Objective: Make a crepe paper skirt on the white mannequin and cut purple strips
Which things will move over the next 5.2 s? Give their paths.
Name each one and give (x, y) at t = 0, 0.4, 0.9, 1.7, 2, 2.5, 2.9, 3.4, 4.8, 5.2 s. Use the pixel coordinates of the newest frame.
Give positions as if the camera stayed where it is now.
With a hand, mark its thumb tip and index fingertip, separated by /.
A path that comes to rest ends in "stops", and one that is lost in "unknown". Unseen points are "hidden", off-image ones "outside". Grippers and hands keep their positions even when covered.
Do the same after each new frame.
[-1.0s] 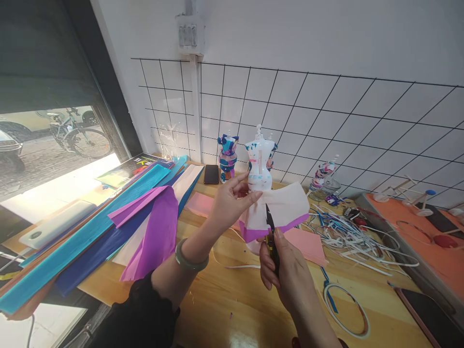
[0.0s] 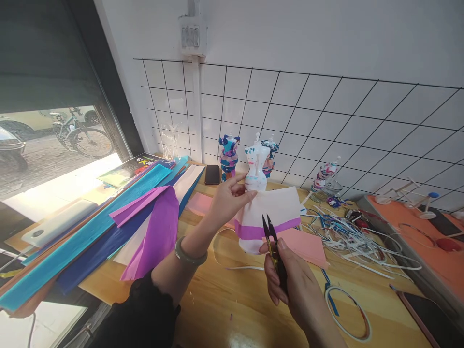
small white mannequin: (256, 176) (253, 178) (266, 195) (265, 199) (264, 198) (272, 198) (274, 195) (274, 192) stops
black and yellow snips: (276, 253) (277, 280) (285, 288) (285, 288) (280, 285) (313, 289) (289, 266) (293, 265) (292, 247) (290, 246)
cream crepe paper skirt with purple hem: (261, 215) (255, 215) (266, 237) (267, 239) (267, 236) (269, 236) (269, 237) (271, 236) (272, 240) (271, 240)
left hand: (258, 193)/(251, 173) (253, 194)/(252, 179) (264, 211)/(267, 199) (262, 213)/(266, 204) (261, 210)/(264, 200) (273, 215)/(272, 205) (276, 214)/(272, 196) (278, 214)/(269, 190) stops
right hand: (281, 241)/(263, 254) (277, 285)/(276, 284) (304, 261)/(292, 253) (293, 269)/(288, 263) (291, 305)/(278, 287) (313, 272)/(292, 275) (291, 248)/(281, 279) (293, 247)/(280, 276) (290, 237)/(283, 259) (289, 235)/(283, 258)

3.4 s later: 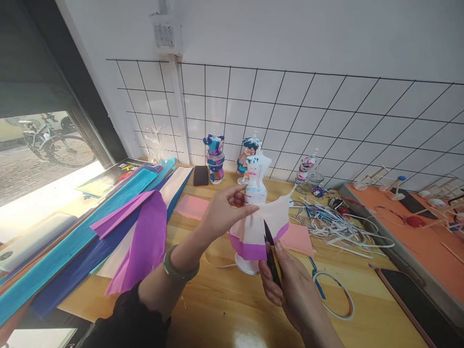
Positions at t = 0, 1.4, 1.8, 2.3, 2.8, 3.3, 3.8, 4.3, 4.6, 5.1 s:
small white mannequin: (256, 188) (259, 186) (258, 185) (257, 185) (257, 185) (258, 188) (258, 186) (238, 182) (246, 187) (252, 187)
black and yellow snips: (273, 257) (271, 240) (269, 240) (268, 238) (268, 238) (268, 238) (267, 237) (290, 263) (283, 266) (283, 270)
cream crepe paper skirt with purple hem: (255, 231) (256, 235) (254, 235) (254, 235) (253, 235) (252, 237) (251, 237) (240, 217) (245, 226) (247, 232)
small cream crepe paper piece with purple edge: hidden hidden hidden hidden hidden hidden (283, 216) (240, 264) stops
left hand: (260, 209)/(252, 186) (261, 209)/(252, 185) (261, 209)/(251, 184) (260, 209)/(251, 184) (260, 210)/(253, 184) (261, 212)/(255, 186) (258, 210)/(253, 186) (239, 197)/(239, 183) (248, 204)/(248, 190) (249, 205)/(242, 175)
right hand: (274, 239)/(265, 269) (271, 230)/(267, 252) (270, 229)/(266, 251) (268, 227)/(264, 249) (269, 227)/(266, 256) (271, 227)/(267, 256) (269, 227)/(267, 255) (287, 263)/(287, 262) (283, 260)/(283, 252) (250, 206)/(244, 200)

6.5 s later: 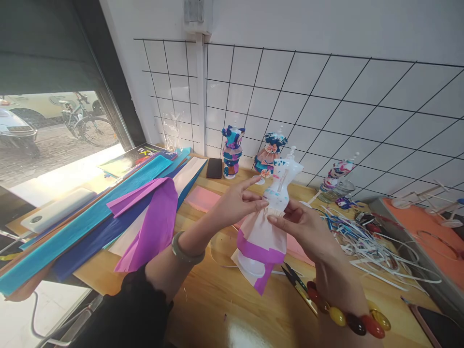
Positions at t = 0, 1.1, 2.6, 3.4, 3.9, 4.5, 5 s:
small white mannequin: (278, 195) (302, 193) (309, 191) (314, 189) (320, 189) (332, 187) (358, 189)
cream crepe paper skirt with purple hem: (262, 238) (284, 224) (294, 225) (296, 225) (299, 222) (297, 215) (298, 196)
left hand: (270, 204)/(261, 176) (283, 231)/(288, 193) (277, 225)/(292, 227) (278, 227)/(279, 234) (279, 230)/(291, 234) (269, 210)/(274, 209) (274, 199)/(270, 200)
right hand: (270, 215)/(266, 204) (293, 199)/(293, 201) (299, 199)/(298, 200) (304, 199)/(302, 199) (314, 199)/(308, 195) (322, 197)/(318, 191) (332, 191)/(345, 185)

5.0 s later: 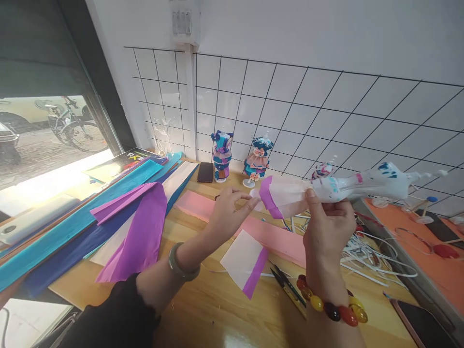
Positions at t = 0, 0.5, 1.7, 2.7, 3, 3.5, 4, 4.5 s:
small white mannequin: (334, 189) (311, 187) (306, 186) (267, 194) (265, 197) (261, 197) stops
cream crepe paper skirt with purple hem: (281, 197) (267, 200) (291, 219) (253, 236) (250, 238) (247, 238) stops
left hand: (258, 200)/(256, 202) (263, 205)/(256, 211) (258, 210)/(263, 204) (265, 216)/(269, 202) (260, 216)/(266, 208) (258, 213)/(263, 212) (256, 217)/(263, 207) (254, 214)/(263, 203)
right hand: (311, 191)/(323, 186) (290, 193)/(302, 185) (304, 201)/(297, 197) (260, 210)/(273, 183) (263, 209)/(261, 192) (263, 206)/(269, 190) (256, 214)/(258, 191) (257, 214)/(260, 189)

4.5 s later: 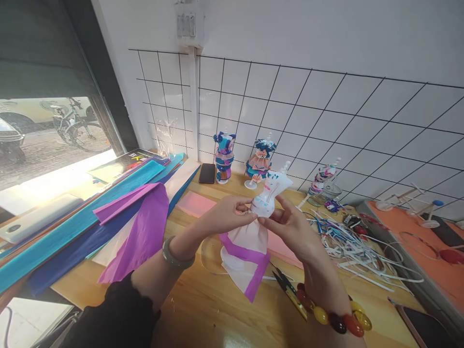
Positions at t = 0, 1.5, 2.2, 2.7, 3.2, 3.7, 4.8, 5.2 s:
small white mannequin: (265, 203) (266, 206) (264, 199) (278, 206) (275, 211) (263, 198) (260, 185) (250, 181)
cream crepe paper skirt with purple hem: (247, 241) (247, 247) (243, 234) (253, 248) (262, 263) (253, 245) (257, 229) (250, 223)
left hand: (258, 216)/(267, 205) (257, 223)/(264, 216) (256, 216)/(258, 205) (277, 233)/(265, 212) (268, 223)/(271, 207) (260, 209)/(260, 200) (263, 202)/(264, 187) (250, 191)/(254, 178)
right hand: (260, 216)/(263, 191) (261, 220)/(259, 196) (275, 211)/(278, 188) (286, 198)/(288, 193) (287, 198)/(280, 185) (262, 213)/(264, 191) (262, 206)/(265, 196) (265, 206)/(265, 197)

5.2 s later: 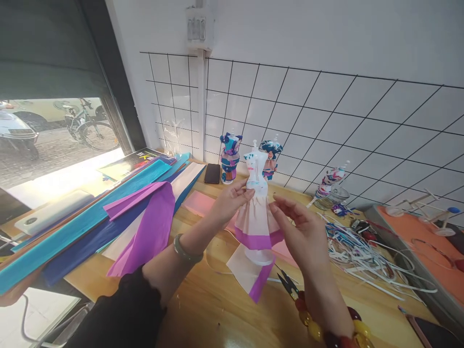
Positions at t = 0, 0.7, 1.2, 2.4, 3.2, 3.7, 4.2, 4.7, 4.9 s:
small white mannequin: (257, 182) (261, 186) (262, 188) (234, 173) (256, 175) stops
black and yellow snips: (292, 290) (292, 290) (292, 290) (292, 290) (296, 292) (295, 292) (300, 299) (295, 327) (281, 325)
cream crepe paper skirt with purple hem: (256, 223) (255, 229) (259, 230) (234, 198) (252, 196) (251, 194) stops
left hand: (257, 192)/(261, 179) (261, 198)/(263, 179) (263, 201)/(265, 182) (236, 185)/(233, 170) (254, 186)/(254, 168) (253, 185)/(252, 169) (253, 186)/(250, 167) (238, 182)/(236, 179) (251, 219)/(247, 218)
right hand: (272, 207)/(271, 198) (265, 211)/(265, 213) (265, 210)/(265, 212) (290, 270)/(288, 277) (312, 324)/(307, 332) (310, 314)/(307, 312) (303, 312)/(302, 306) (301, 346)/outside outside

